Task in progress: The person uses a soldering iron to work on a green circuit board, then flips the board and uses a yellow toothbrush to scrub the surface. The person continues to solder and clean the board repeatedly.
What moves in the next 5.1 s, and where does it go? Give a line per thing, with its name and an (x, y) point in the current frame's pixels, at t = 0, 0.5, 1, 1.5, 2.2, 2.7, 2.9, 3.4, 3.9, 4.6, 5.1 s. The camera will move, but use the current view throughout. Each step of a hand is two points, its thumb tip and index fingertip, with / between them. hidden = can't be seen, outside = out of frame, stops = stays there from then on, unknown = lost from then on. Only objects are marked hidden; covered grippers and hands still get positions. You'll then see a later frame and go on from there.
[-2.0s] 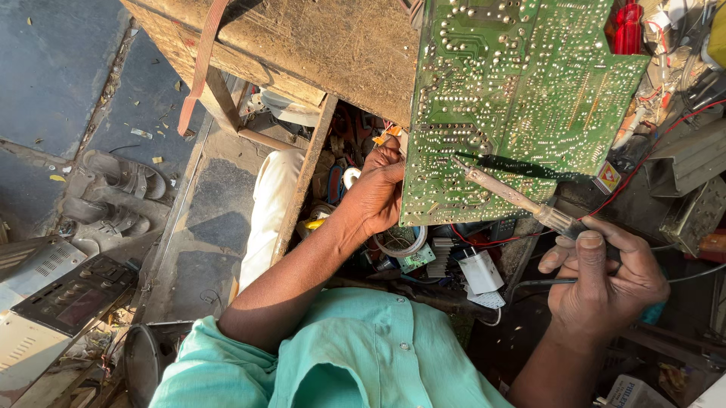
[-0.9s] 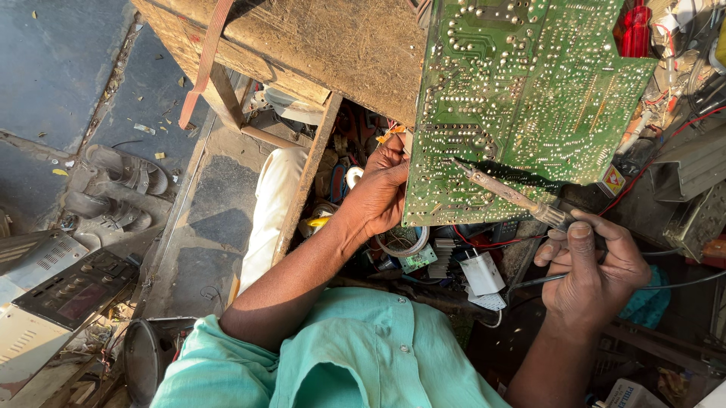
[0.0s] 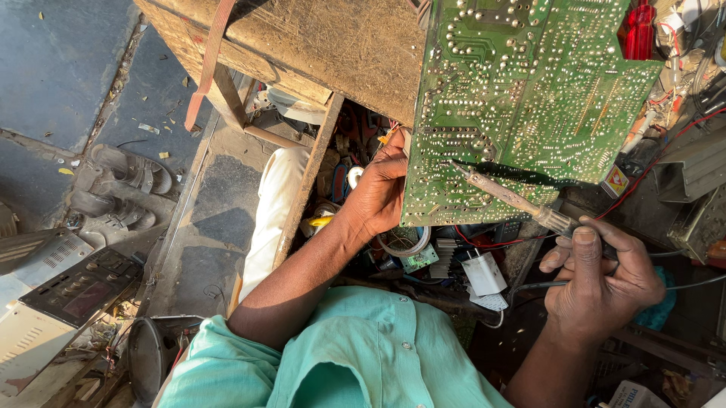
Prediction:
soldering iron: (547, 216) (553, 216) (541, 221) (536, 222) (535, 226) (535, 227) (535, 227) (531, 227) (534, 225) (554, 242) (528, 242)
left hand: (420, 163)/(424, 133) (420, 163)/(428, 126) (417, 165)/(430, 140) (419, 163)/(429, 140) (421, 162)/(414, 147) (422, 165)/(417, 146) (422, 164)/(419, 141) (420, 162)/(411, 148) (425, 165)/(421, 144) (422, 157)/(418, 143) (422, 158)/(426, 139)
right hand: (588, 230)/(586, 227) (595, 230)/(589, 229) (584, 235)/(573, 241) (573, 236)/(566, 237) (568, 242)/(568, 243) (570, 242)/(567, 243) (570, 243)/(565, 242) (565, 242)/(563, 240) (570, 241)/(567, 240) (587, 268)/(605, 264) (551, 273)/(570, 265)

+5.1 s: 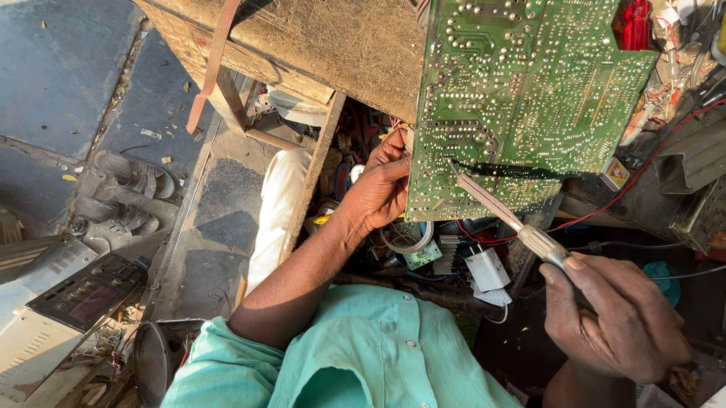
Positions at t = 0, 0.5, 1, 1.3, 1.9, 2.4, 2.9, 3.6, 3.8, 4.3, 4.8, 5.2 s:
soldering iron: (531, 237) (518, 229) (503, 226) (497, 228) (503, 226) (505, 225) (504, 219) (545, 222) (559, 220) (541, 221) (513, 228) (506, 230)
left hand: (422, 155)/(426, 137) (423, 161)/(436, 135) (423, 158)/(439, 150) (422, 160)/(438, 148) (427, 163)/(442, 158) (424, 165)/(438, 150) stops
right hand: (554, 268)/(573, 260) (534, 263)/(551, 259) (503, 258)/(522, 242) (496, 263)/(516, 255) (501, 267)/(521, 255) (515, 264)/(525, 247) (504, 256)/(526, 241) (570, 247)/(599, 241) (583, 248)/(614, 249) (563, 244)/(585, 238) (527, 276)/(532, 261) (513, 285)/(518, 261)

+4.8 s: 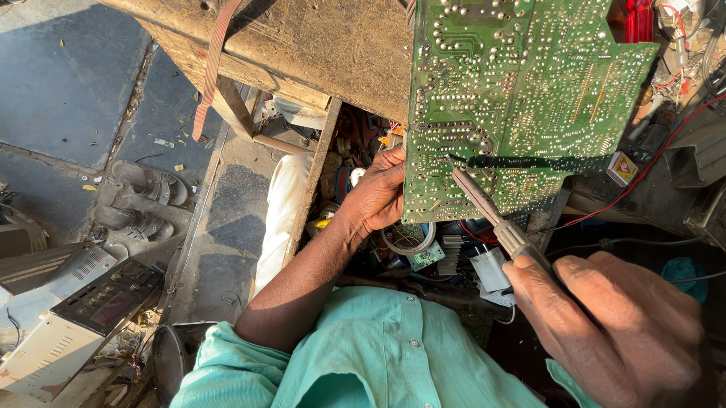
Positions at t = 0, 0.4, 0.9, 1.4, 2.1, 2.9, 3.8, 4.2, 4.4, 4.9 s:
soldering iron: (507, 233) (499, 236) (495, 236) (509, 233) (510, 234) (544, 236) (512, 232) (508, 230) (502, 232) (503, 233)
right hand: (524, 282)/(526, 268) (508, 292)/(510, 268) (506, 292)/(502, 266) (517, 279)/(526, 264) (523, 280)/(523, 262) (558, 271)/(583, 260) (519, 264)/(547, 261) (513, 264)/(526, 261) (504, 267)/(526, 266) (505, 271)/(528, 267)

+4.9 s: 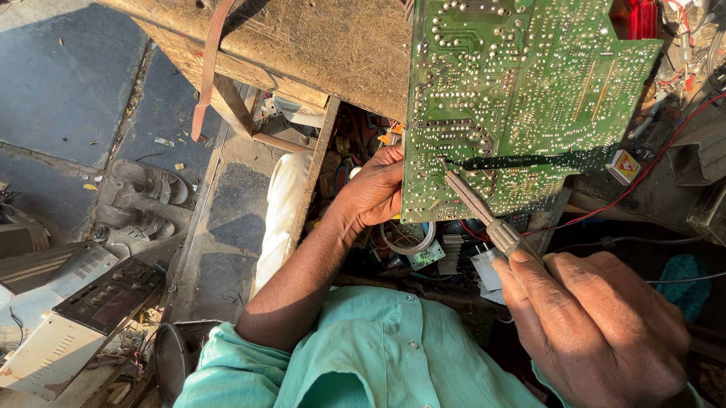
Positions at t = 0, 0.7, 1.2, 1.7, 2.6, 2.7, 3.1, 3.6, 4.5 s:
soldering iron: (501, 233) (499, 235) (497, 236) (501, 238) (497, 234) (499, 243) (439, 292) (453, 249) (516, 233)
large green circuit board: (517, 91) (516, 91) (516, 91) (516, 93) (516, 83) (523, 87) (476, 133) (480, 111) (532, 98)
left hand: (422, 161)/(437, 150) (424, 162)/(438, 144) (422, 164)/(434, 152) (424, 164)/(439, 154) (417, 164)/(429, 147) (421, 166)/(434, 155) (431, 187)/(445, 184) (430, 170)/(439, 173) (438, 165)/(451, 151)
right hand: (504, 271)/(526, 268) (495, 275)/(517, 269) (493, 274)/(513, 266) (496, 281)/(518, 271) (498, 274)/(523, 269) (486, 269)/(503, 264) (354, 207)/(356, 201) (393, 170)/(400, 159) (514, 270)/(534, 263)

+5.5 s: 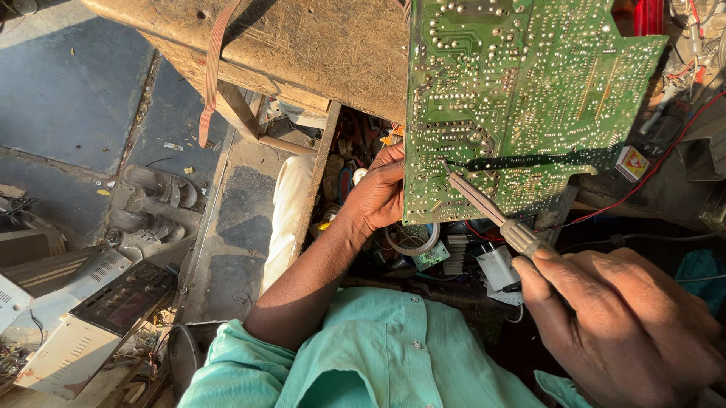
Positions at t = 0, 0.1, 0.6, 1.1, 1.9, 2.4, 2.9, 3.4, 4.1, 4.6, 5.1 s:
soldering iron: (515, 233) (516, 234) (525, 237) (539, 231) (526, 235) (498, 239) (493, 242) (497, 239) (506, 242) (528, 241) (514, 246)
right hand: (518, 276)/(544, 264) (525, 273)/(550, 266) (539, 270)/(564, 265) (549, 262)/(580, 255) (542, 276)/(556, 262) (496, 279)/(495, 264) (492, 276)/(501, 266) (497, 286)/(503, 266) (510, 287)/(516, 269) (535, 291)/(546, 270) (526, 288)/(541, 267)

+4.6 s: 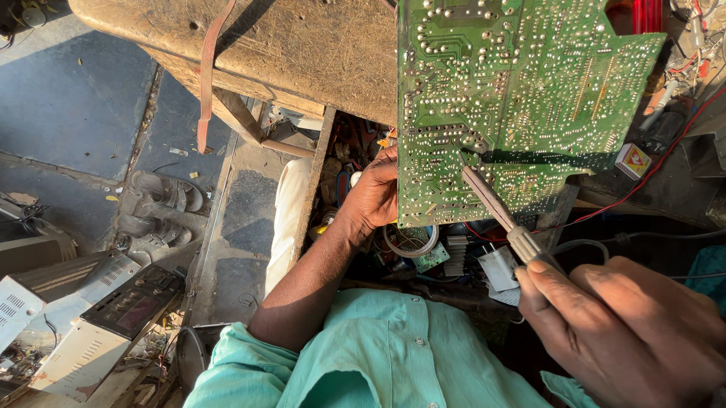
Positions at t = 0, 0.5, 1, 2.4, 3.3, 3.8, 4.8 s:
soldering iron: (523, 241) (509, 247) (506, 243) (506, 229) (503, 233) (535, 235) (685, 192)
left hand: (414, 168)/(428, 145) (415, 168)/(430, 146) (414, 167)/(429, 147) (408, 162)/(427, 151) (418, 160)/(430, 149) (413, 167)/(423, 161) (448, 212)/(435, 214)
right hand: (531, 292)/(540, 272) (522, 289)/(536, 269) (506, 277)/(534, 264) (509, 272)/(524, 249) (512, 283)/(520, 249) (546, 266)/(571, 253) (677, 214)/(689, 214)

